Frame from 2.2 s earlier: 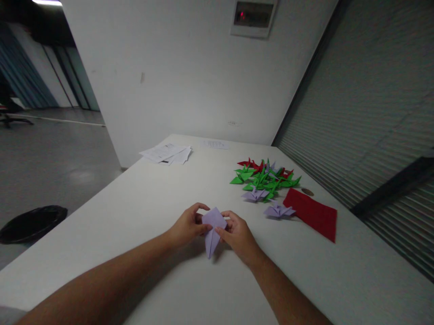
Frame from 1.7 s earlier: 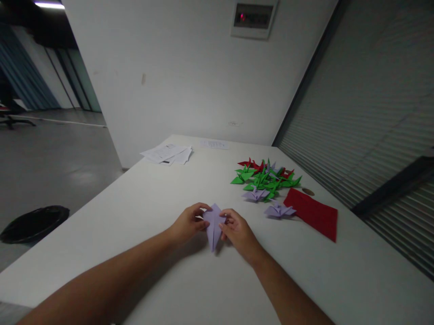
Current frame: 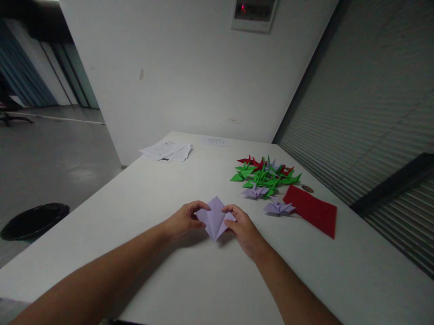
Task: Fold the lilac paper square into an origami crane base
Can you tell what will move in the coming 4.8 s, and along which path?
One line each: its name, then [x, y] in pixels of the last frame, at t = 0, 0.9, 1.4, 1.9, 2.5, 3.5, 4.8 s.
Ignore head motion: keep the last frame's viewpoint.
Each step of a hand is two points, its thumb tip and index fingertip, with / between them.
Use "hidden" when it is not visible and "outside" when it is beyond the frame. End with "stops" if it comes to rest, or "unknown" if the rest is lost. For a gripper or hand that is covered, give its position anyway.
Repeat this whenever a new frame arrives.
left hand: [208, 228]/[209, 211] [212, 236]/[211, 212] [212, 236]/[210, 213] [212, 235]/[210, 213] [208, 231]/[207, 213] [202, 222]/[207, 213] [203, 217]/[205, 210]
right hand: [224, 223]/[223, 213] [224, 223]/[222, 212] [224, 224]/[222, 213] [224, 225]/[222, 213] [222, 225]/[220, 214] [221, 225]/[220, 213] [218, 232]/[222, 211]

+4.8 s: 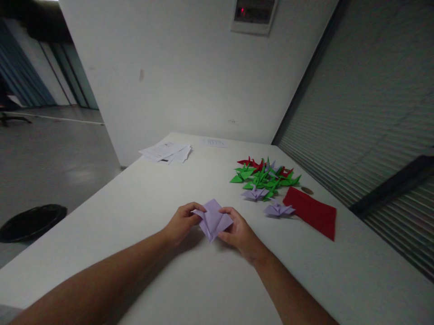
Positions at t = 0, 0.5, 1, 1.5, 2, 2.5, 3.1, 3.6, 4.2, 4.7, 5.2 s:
right hand: [218, 234]/[221, 213] [217, 241]/[220, 213] [217, 243]/[219, 211] [225, 225]/[222, 219] [225, 224]/[223, 220] [224, 224]/[224, 222] [223, 223]/[227, 222] [223, 223]/[227, 220] [222, 222]/[228, 214] [220, 222]/[228, 215] [222, 223]/[226, 220]

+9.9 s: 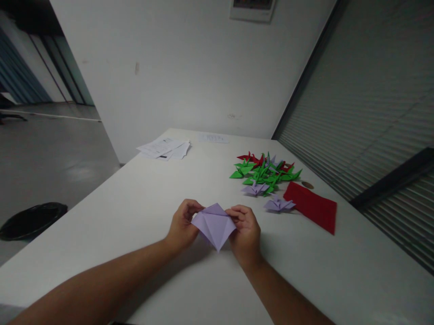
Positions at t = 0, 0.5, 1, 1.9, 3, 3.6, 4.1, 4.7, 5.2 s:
folded lilac paper: [215, 226] [214, 223] [215, 221] [211, 208] [217, 204] stops
left hand: [208, 217]/[200, 210] [207, 215]/[198, 209] [207, 216]/[203, 212] [202, 210]/[199, 206] [201, 208]/[206, 205] [205, 213]/[211, 211] [208, 216]/[211, 209] [209, 219]/[210, 213] [212, 224]/[211, 212]
right hand: [222, 220]/[232, 210] [222, 220]/[233, 210] [222, 218]/[227, 213] [227, 216]/[231, 204] [225, 213]/[223, 208] [227, 213]/[223, 209] [223, 214]/[221, 208] [217, 220]/[218, 211] [219, 221]/[227, 194]

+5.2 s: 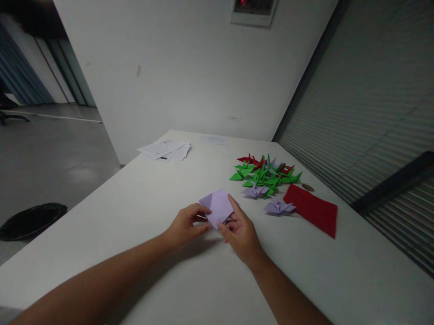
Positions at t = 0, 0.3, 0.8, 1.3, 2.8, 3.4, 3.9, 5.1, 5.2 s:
folded lilac paper: [218, 207] [218, 207] [211, 208] [206, 205] [207, 214] [210, 208] [209, 212] [209, 220] [209, 221]
left hand: [211, 227]/[210, 214] [211, 225]/[208, 215] [208, 215]/[200, 196] [209, 219]/[202, 202] [213, 222]/[205, 206] [210, 218]/[207, 203] [211, 221]/[211, 204] stops
right hand: [218, 223]/[227, 196] [218, 224]/[229, 195] [218, 225]/[228, 196] [219, 226]/[214, 220] [220, 229]/[209, 226] [218, 229]/[210, 225] [214, 233]/[203, 227] [212, 240]/[213, 239] [211, 241]/[212, 238]

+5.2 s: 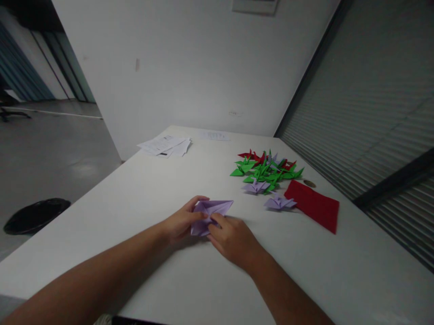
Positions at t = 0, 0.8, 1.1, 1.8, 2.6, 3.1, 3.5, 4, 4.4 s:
folded lilac paper: [209, 216] [202, 223] [200, 224] [205, 213] [218, 222] [220, 223] [217, 221] stops
left hand: [209, 217]/[209, 201] [203, 220]/[204, 217] [194, 221]/[202, 214] [207, 212]/[205, 204] [206, 224]/[219, 212] [211, 227]/[212, 211] [213, 223]/[215, 208] [212, 224]/[217, 203] [215, 226]/[218, 203]
right hand: [211, 236]/[211, 233] [211, 233]/[210, 234] [209, 235]/[209, 235] [218, 215]/[219, 203] [225, 211]/[221, 207] [232, 213]/[223, 204] [235, 216]/[221, 205] [235, 214]/[224, 206] [234, 212]/[223, 204]

